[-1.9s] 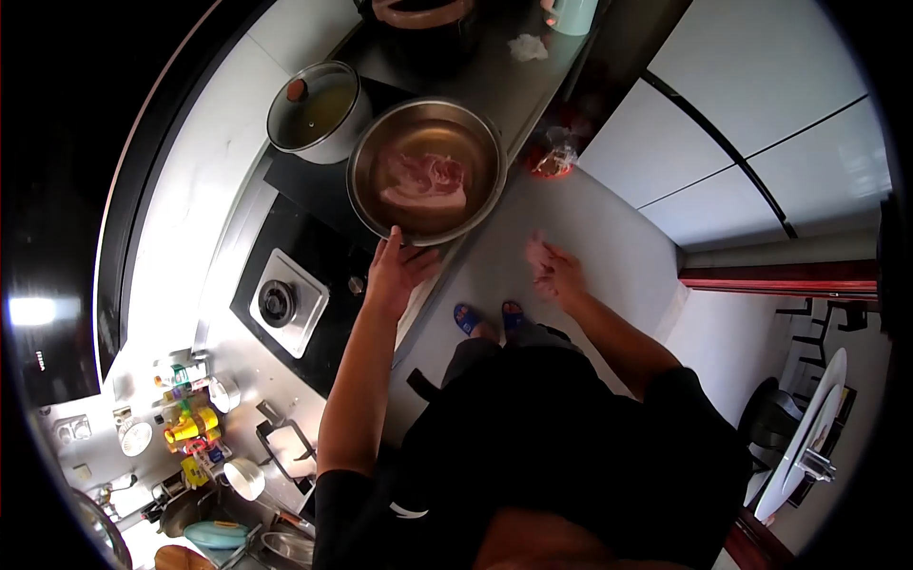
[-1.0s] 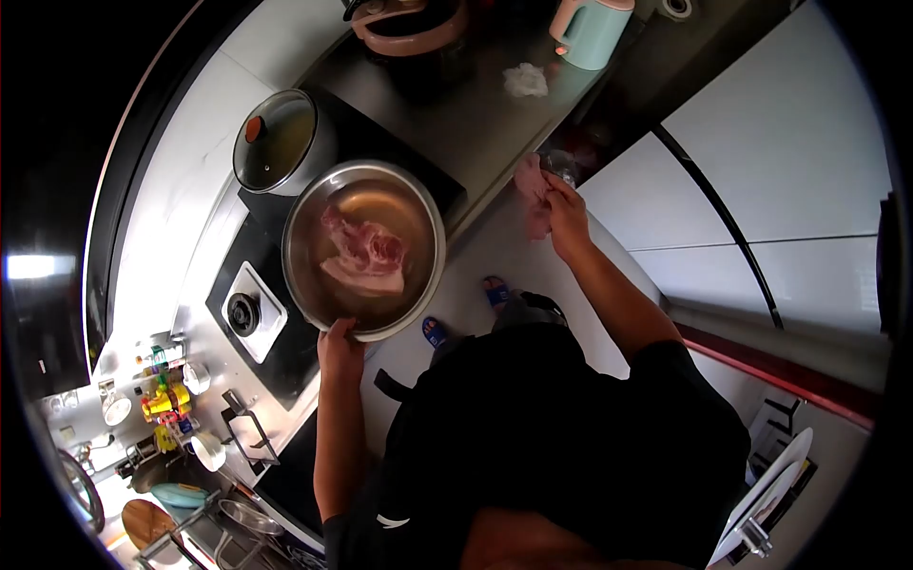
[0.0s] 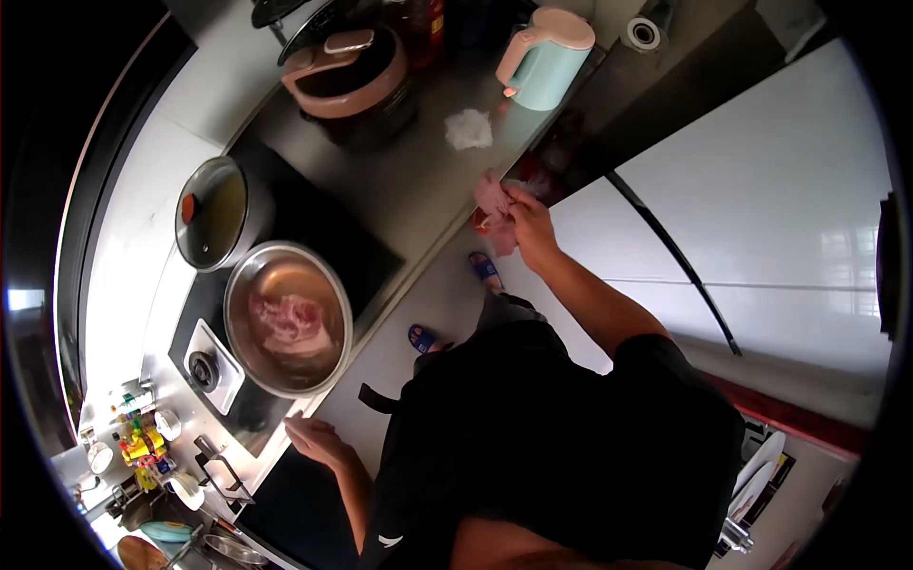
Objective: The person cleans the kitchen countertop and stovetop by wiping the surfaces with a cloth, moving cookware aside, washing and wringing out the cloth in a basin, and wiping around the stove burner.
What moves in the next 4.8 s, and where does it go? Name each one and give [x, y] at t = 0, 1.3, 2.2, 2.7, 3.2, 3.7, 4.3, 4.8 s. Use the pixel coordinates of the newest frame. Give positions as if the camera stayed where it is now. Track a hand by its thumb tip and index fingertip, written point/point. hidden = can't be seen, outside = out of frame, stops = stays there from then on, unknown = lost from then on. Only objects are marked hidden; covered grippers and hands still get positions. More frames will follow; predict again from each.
pink cloth: [494, 211] [449, 95] [417, 180] [405, 200] [468, 93] [342, 168] [401, 212] [354, 169]
crumpled white plastic bag: [468, 130] [419, 407] [433, 446] [422, 445] [419, 447] [441, 455] [410, 458] [330, 447]
left hand: [286, 411]/[306, 401] [423, 411]/[418, 412] [441, 449]/[438, 453] [432, 446]/[429, 452] [423, 451]/[424, 454] [448, 461]/[448, 464] [418, 462]/[420, 462] [336, 457]/[327, 446]
right hand: [511, 202]/[499, 188] [448, 113]/[443, 95] [429, 195]/[413, 180] [429, 207]/[409, 197] [459, 112]/[456, 93] [333, 190]/[321, 172] [412, 227]/[392, 210] [339, 191]/[315, 179]

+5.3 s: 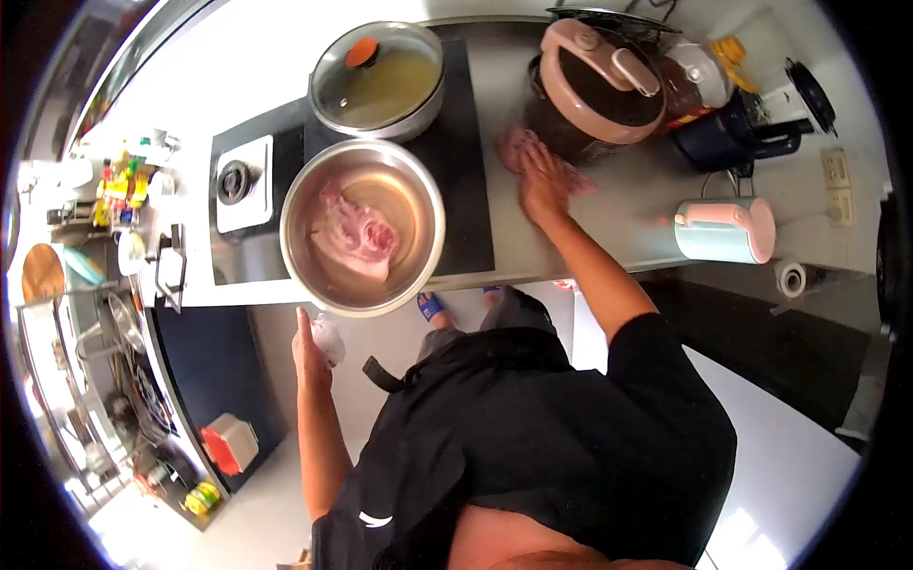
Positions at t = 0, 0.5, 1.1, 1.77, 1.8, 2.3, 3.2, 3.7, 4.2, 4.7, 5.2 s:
steel basin with raw pork: [362, 228] [363, 226] [363, 227] [359, 224] [361, 225] [379, 235] [587, 252] [596, 239] stops
pink cloth: [535, 155] [491, 91] [517, 198] [605, 216] [625, 220] [535, 247] [668, 300] [689, 308] [579, 246] [374, 230] [352, 257]
crumpled white plastic bag: [328, 339] [342, 331] [345, 326] [339, 317] [340, 319] [346, 334] hidden hidden [462, 350] [342, 412] [329, 399]
left hand: [300, 309]/[323, 323] [327, 287]/[342, 293] [331, 282]/[342, 277] [329, 280]/[340, 273] [330, 281]/[341, 275] [340, 293]/[348, 286] [527, 277]/[524, 273] [545, 258]/[535, 256] [466, 307]/[470, 308] [325, 394]/[336, 393] [312, 382]/[323, 381]
right hand: [528, 176]/[526, 152] [490, 110]/[491, 86] [517, 210]/[510, 182] [604, 233]/[605, 212] [613, 232]/[615, 211] [530, 273]/[521, 254] [677, 315]/[679, 299] [694, 327]/[699, 310] [613, 275]/[608, 245] [371, 258]/[354, 235] [353, 282]/[335, 262]

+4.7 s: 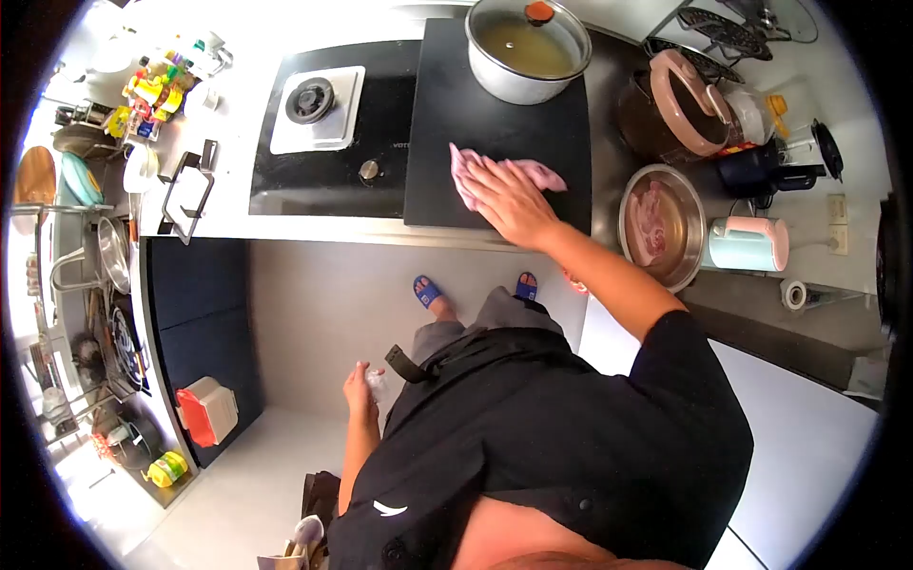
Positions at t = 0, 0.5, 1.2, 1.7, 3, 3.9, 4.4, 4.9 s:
pink cloth: [496, 174] [472, 195] [454, 124] [447, 33] [586, 78] [445, 54] [450, 38] [508, 178]
crumpled white plastic bag: [375, 382] [358, 367] [356, 375] hidden hidden hidden hidden [295, 199]
left hand: [360, 359]/[370, 360] [342, 345]/[352, 346] [337, 357]/[345, 361] [318, 373]/[326, 379] [286, 295]/[289, 303] [296, 333]/[302, 339] [295, 355]/[302, 363] [296, 160]/[307, 162]
right hand: [485, 201]/[473, 174] [462, 222]/[445, 197] [420, 151]/[424, 113] [409, 37]/[442, 14] [570, 86]/[583, 68] [421, 59]/[434, 35] [430, 45]/[446, 29] [495, 197]/[498, 171]

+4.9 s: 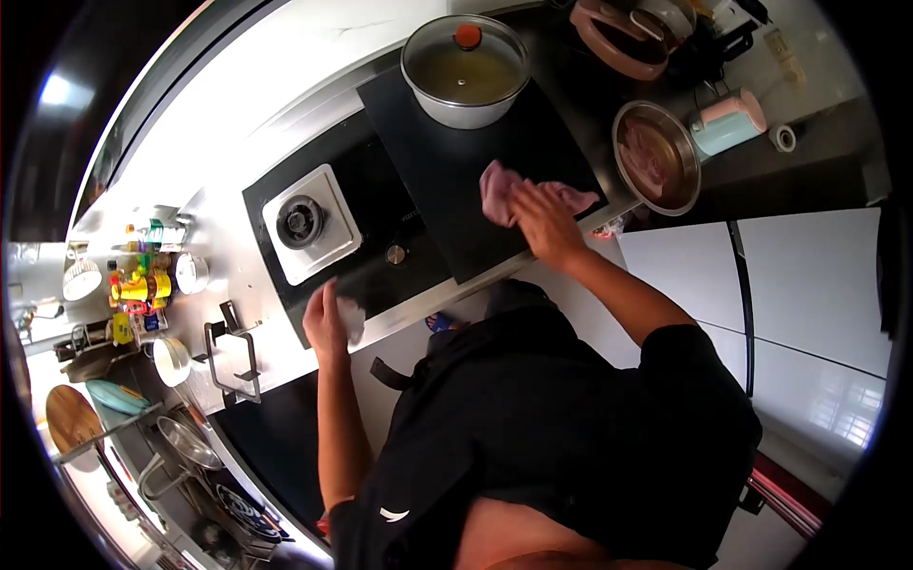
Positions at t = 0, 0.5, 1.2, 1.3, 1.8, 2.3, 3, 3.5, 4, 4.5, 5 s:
pink cloth: [516, 195] [520, 183] [526, 193] [526, 193] [526, 193] [509, 127] [454, 54] [435, 86] [472, 66] [469, 39] [446, 78]
crumpled white plastic bag: [349, 319] [413, 152] [425, 141] [419, 150] [401, 229] [411, 236] [421, 233] [420, 231] [421, 232] [419, 234] hidden
white pot with glass lid: [465, 70] [465, 70] [462, 71] [457, 79] [436, 143] [432, 153] stops
left hand: [330, 286]/[338, 281] [400, 94]/[405, 112] [415, 76]/[417, 99] [411, 82]/[407, 104] [387, 156]/[380, 172] [385, 172]/[389, 187] stops
right hand: [518, 220]/[508, 196] [534, 194]/[525, 174] [517, 66]/[514, 61] [512, 73]/[509, 67] [494, 130]/[486, 107] [517, 142]/[510, 117] [439, 63]/[431, 51] [441, 108]/[420, 93] [480, 83]/[473, 66] [468, 47]/[465, 34] [455, 91]/[442, 74]

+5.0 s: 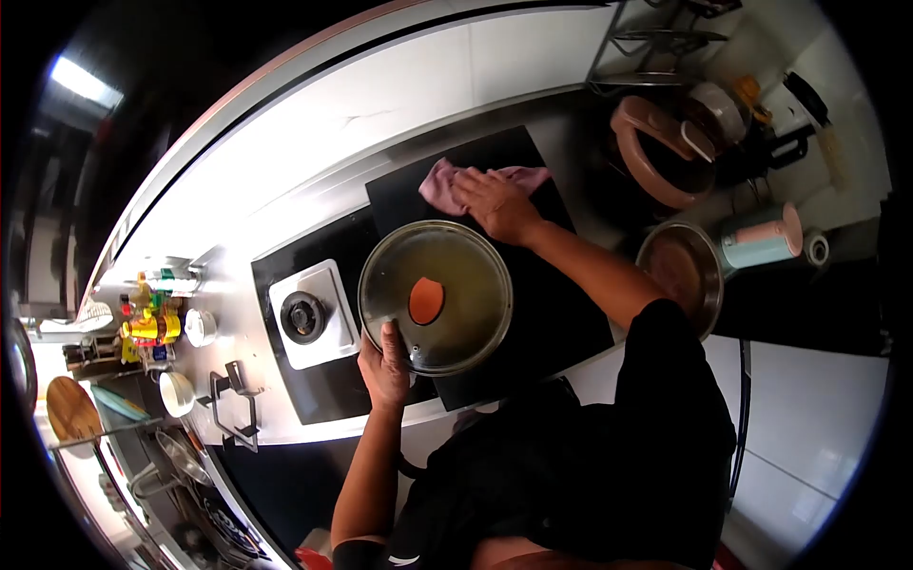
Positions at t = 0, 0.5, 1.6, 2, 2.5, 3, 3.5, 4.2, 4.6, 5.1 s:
pink cloth: [464, 184] [485, 135] [431, 339] [487, 356] [405, 412] [306, 434] [227, 388] [235, 332] [232, 353] [226, 349]
crumpled white plastic bag: hidden hidden [375, 353] [370, 489] [400, 516] [351, 522] [331, 523] [282, 484] [275, 452] [257, 456]
white pot with glass lid: [435, 298] [436, 296] [467, 241] stops
left hand: [386, 322]/[387, 316] [385, 317]/[387, 315] [345, 326]/[353, 322] [347, 480]/[359, 480] [377, 511]/[388, 514] [330, 519]/[338, 517] [312, 514]/[320, 514] [264, 475]/[271, 473] [257, 436]/[268, 445] [239, 441]/[245, 440]
right hand: [471, 204]/[459, 181] [468, 141]/[465, 137] [448, 354]/[432, 334] [498, 363]/[488, 345] [426, 395]/[418, 384] [319, 403]/[306, 398] [236, 361]/[230, 351] [249, 325]/[242, 305] [256, 351]/[246, 331] [257, 352]/[244, 332]

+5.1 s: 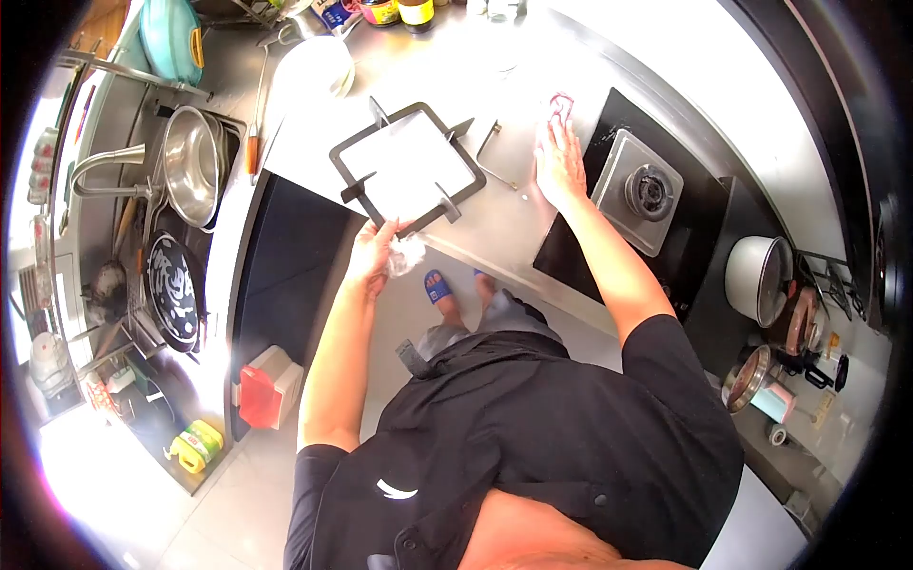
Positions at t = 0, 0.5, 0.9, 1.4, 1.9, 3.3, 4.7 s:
pink cloth: [558, 123] [558, 122] [502, 143] [527, 179] [485, 142] [446, 172] [446, 172]
crumpled white plastic bag: [407, 254] [378, 298] [341, 380] [328, 397] [324, 400] [482, 327] [515, 254]
square black burner grate: [407, 170] [383, 214] [315, 305] [301, 327] [311, 316] [565, 243] [560, 178]
small U-shaped metal bracket: [488, 154] [488, 154] [468, 145] [363, 165] stops
left hand: [395, 215]/[400, 220] [355, 256]/[358, 260] [309, 354]/[313, 356] [294, 374]/[311, 367] [290, 370]/[299, 377] [496, 275]/[499, 280] [522, 206]/[522, 219]
right hand: [540, 151]/[549, 122] [541, 153]/[549, 124] [492, 184]/[490, 155] [509, 225]/[513, 190] [475, 178]/[478, 147] [630, 294]/[636, 283] [659, 279]/[660, 264]

